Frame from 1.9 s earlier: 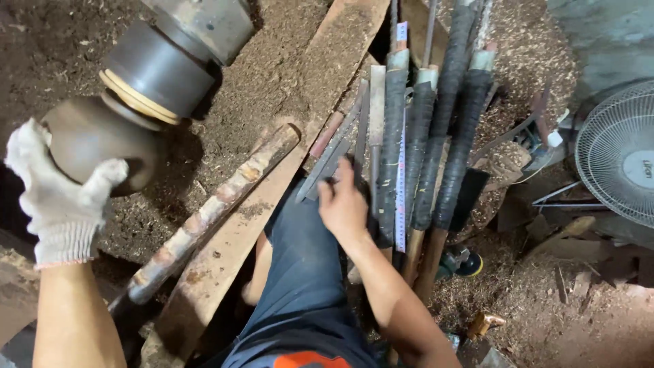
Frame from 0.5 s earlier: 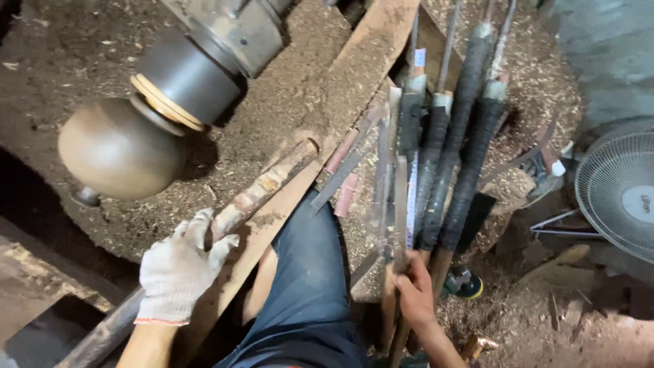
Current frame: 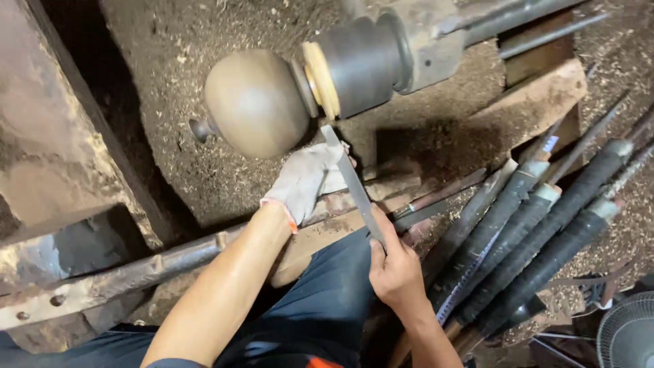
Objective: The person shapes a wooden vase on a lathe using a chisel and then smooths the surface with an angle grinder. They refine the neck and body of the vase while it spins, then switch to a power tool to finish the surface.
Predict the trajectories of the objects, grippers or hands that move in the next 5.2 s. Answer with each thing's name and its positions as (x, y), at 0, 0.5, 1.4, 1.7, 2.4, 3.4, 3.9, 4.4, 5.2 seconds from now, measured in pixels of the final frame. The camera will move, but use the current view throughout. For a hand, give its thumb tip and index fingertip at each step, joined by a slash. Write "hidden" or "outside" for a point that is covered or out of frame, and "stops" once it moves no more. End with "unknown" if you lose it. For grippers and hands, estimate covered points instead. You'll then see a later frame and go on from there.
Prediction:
flat steel scraper chisel: (356, 189) (341, 171) (334, 181) (334, 181) (336, 182) (353, 173) (356, 187) (334, 198) (340, 195)
left hand: (338, 149)/(345, 154) (327, 129)/(335, 133) (324, 131)/(330, 135) (324, 131)/(329, 134) (324, 133)/(332, 137) (334, 129)/(342, 134) (323, 147)/(332, 146) (304, 154)/(311, 153) (310, 148)/(316, 150)
right hand: (372, 243)/(375, 208) (359, 224)/(358, 192) (345, 238)/(350, 205) (345, 238)/(347, 204) (342, 244)/(348, 210) (373, 228)/(374, 196) (390, 227)/(386, 200) (364, 243)/(358, 217) (364, 236)/(362, 214)

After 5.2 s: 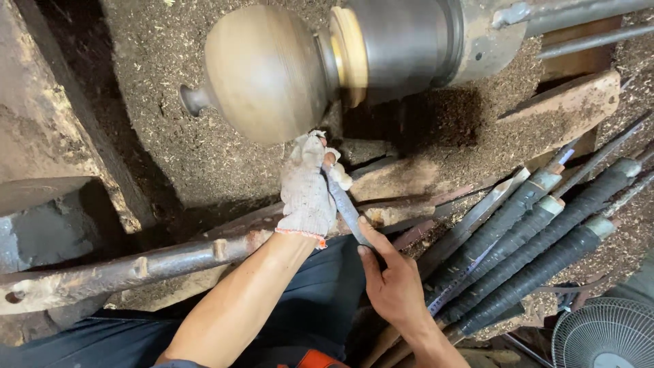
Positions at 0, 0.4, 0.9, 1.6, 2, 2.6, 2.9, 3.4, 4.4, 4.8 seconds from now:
flat steel scraper chisel: (341, 198) (342, 193) (338, 195) (333, 202) (339, 201) (349, 194) (367, 191) (350, 182) (365, 177) (366, 174)
left hand: (315, 138)/(321, 141) (316, 135)/(325, 140) (310, 139)/(319, 138) (306, 152)/(309, 158) (315, 150)/(318, 156) (324, 139)/(328, 143) (333, 145)/(341, 141) (310, 131)/(314, 135) (326, 128)/(333, 131) (325, 124)/(335, 130)
right hand: (362, 250)/(363, 225) (365, 249)/(366, 221) (357, 248)/(359, 221) (355, 252)/(352, 223) (363, 254)/(361, 225) (377, 251)/(377, 221) (406, 236)/(405, 197) (384, 225)/(370, 194) (405, 220)/(391, 187) (410, 218)/(396, 187)

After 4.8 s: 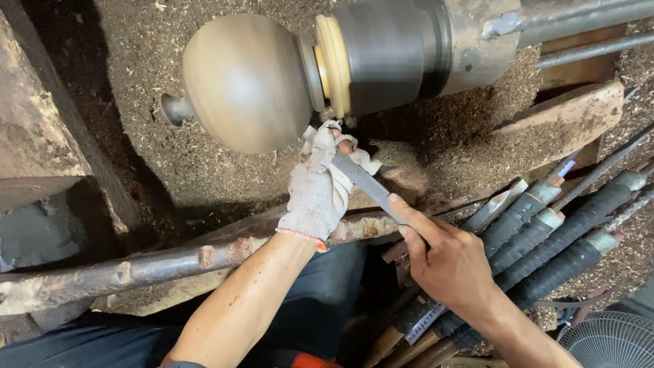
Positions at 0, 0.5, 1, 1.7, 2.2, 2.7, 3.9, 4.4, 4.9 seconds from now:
flat steel scraper chisel: (363, 181) (362, 179) (356, 188) (343, 200) (360, 186) (372, 178) (377, 174) (369, 179) (360, 187)
left hand: (325, 129)/(335, 136) (325, 129)/(338, 135) (328, 135)/(332, 138) (312, 151)/(323, 162) (320, 149)/(328, 149) (328, 142)/(337, 135) (332, 123)/(347, 127) (333, 128)/(341, 133) (323, 139)/(324, 135)
right hand: (406, 229)/(393, 197) (403, 234)/(391, 200) (384, 238)/(379, 207) (371, 244)/(364, 214) (398, 231)/(388, 198) (416, 227)/(405, 192) (422, 241)/(404, 195) (409, 238)/(395, 198) (393, 236)/(384, 202)

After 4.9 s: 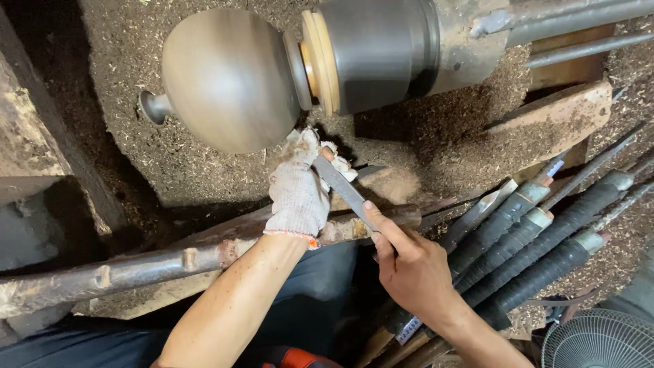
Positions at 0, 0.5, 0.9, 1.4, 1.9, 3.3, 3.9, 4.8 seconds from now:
flat steel scraper chisel: (344, 188) (338, 195) (349, 180) (358, 176) (340, 187) (336, 197) (346, 190) (360, 174)
left hand: (307, 140)/(308, 135) (300, 146)/(317, 156) (309, 131)/(324, 139) (315, 124)/(331, 131) (310, 134)/(324, 149) (325, 163)/(314, 164) (309, 147)/(328, 163) (315, 138)/(328, 121)
right hand: (377, 236)/(368, 202) (367, 239)/(361, 208) (388, 228)/(376, 195) (401, 240)/(383, 197) (375, 239)/(368, 208) (350, 242)/(352, 215) (374, 237)/(370, 205) (394, 234)/(384, 189)

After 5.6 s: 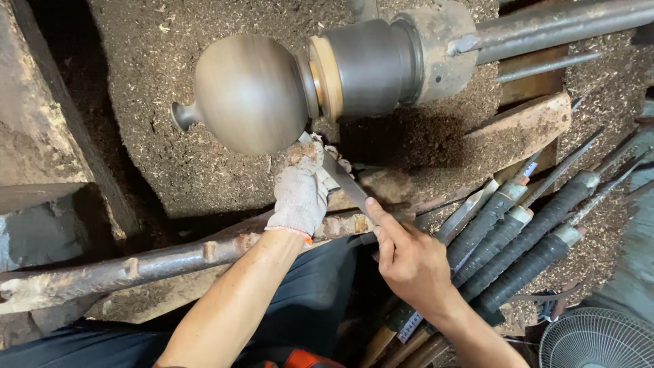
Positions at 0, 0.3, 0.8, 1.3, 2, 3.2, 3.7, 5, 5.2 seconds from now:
flat steel scraper chisel: (347, 184) (343, 189) (345, 206) (354, 164) (357, 175) (280, 216) (285, 210) (303, 220) (296, 218)
round wooden vase: (250, 95) (250, 95) (250, 95) (248, 118) (233, 71) stops
left hand: (315, 173)/(310, 174) (310, 169)/(315, 164) (304, 163)/(311, 162) (309, 128)/(279, 43) (202, 123)/(179, 30) (294, 149)/(297, 157) (293, 145)/(297, 156) (308, 149)/(313, 159) (292, 146)/(298, 145)
right hand: (381, 229)/(370, 201) (372, 233)/(366, 206) (371, 247)/(366, 219) (350, 216)/(369, 213) (351, 213)/(366, 208) (265, 276)/(282, 244) (267, 263)/(283, 232) (287, 265)/(304, 236) (292, 266)/(308, 238)

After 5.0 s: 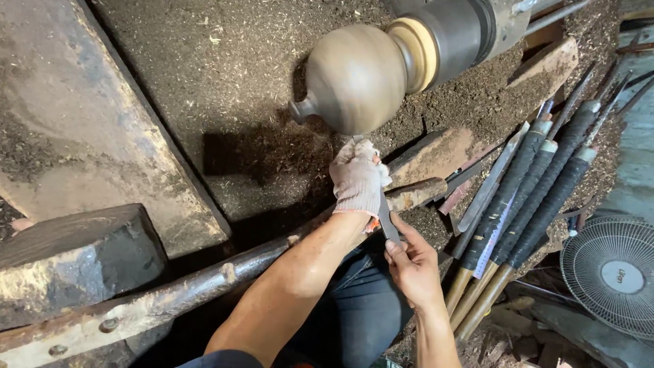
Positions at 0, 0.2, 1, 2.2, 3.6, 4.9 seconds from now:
flat steel scraper chisel: (382, 204) (385, 203) (392, 197) (383, 221) (355, 209) (360, 205)
left hand: (364, 144)/(371, 151) (368, 142)/(373, 140) (380, 139)/(383, 145) (361, 149)/(363, 147) (361, 155)/(362, 149) (360, 151)/(361, 143)
right hand: (387, 245)/(391, 217) (390, 245)/(395, 218) (400, 242)/(407, 215) (382, 249)/(386, 221) (348, 260)/(361, 229) (356, 258)/(367, 227)

